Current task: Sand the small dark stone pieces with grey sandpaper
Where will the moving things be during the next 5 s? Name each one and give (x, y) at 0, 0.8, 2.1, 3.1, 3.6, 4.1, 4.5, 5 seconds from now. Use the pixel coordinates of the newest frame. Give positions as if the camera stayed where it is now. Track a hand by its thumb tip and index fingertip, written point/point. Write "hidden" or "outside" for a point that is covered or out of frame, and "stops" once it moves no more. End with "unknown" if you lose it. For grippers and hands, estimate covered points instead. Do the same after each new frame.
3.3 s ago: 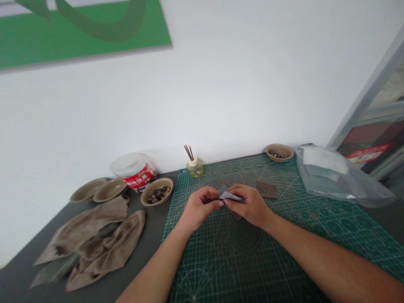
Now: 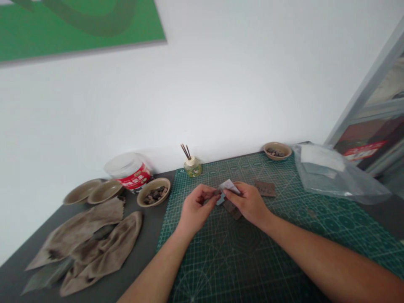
light grey sandpaper piece: (229, 187) (225, 194) (228, 190) (228, 189) (229, 188) (228, 192) (229, 188) (234, 216)
small dark stone piece: (217, 193) (216, 195) (216, 193) (216, 192) (217, 193) (216, 195) (206, 188) (195, 182)
left hand: (219, 198)/(215, 193) (219, 199)/(216, 200) (219, 198)/(212, 201) (218, 197)/(213, 198) (219, 198)/(214, 200) (219, 198)/(213, 201) (210, 191)/(206, 192) (198, 187)/(199, 184)
right hand: (226, 193)/(223, 194) (224, 199)/(219, 196) (225, 195)/(221, 197) (224, 195)/(227, 202) (224, 193)/(222, 198) (224, 197)/(222, 199) (227, 194)/(225, 196) (232, 223)/(229, 207)

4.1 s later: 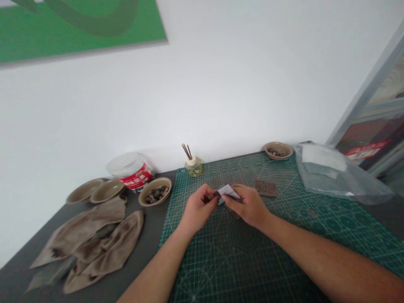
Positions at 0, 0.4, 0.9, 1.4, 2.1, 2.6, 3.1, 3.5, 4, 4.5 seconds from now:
light grey sandpaper piece: (229, 192) (230, 188) (234, 215) (241, 240) (248, 253) (250, 246) (242, 249) (240, 248) stops
small dark stone piece: (217, 194) (207, 188) (196, 181) (222, 233) (245, 236) (255, 228) (255, 228) (247, 233) (246, 236) (244, 242)
left hand: (220, 198)/(214, 201) (211, 191)/(207, 191) (199, 187)/(200, 183) (225, 243)/(226, 235) (244, 247)/(240, 233) (249, 261)/(251, 245) (240, 263)/(242, 247) (236, 259)/(237, 244) stops
right hand: (225, 197)/(223, 198) (228, 194)/(226, 195) (233, 222)/(229, 207) (243, 243)/(240, 224) (251, 247)/(247, 237) (258, 232)/(255, 224) (258, 236)/(259, 228) (251, 241)/(252, 232) (248, 244)/(245, 237) (247, 250)/(244, 246)

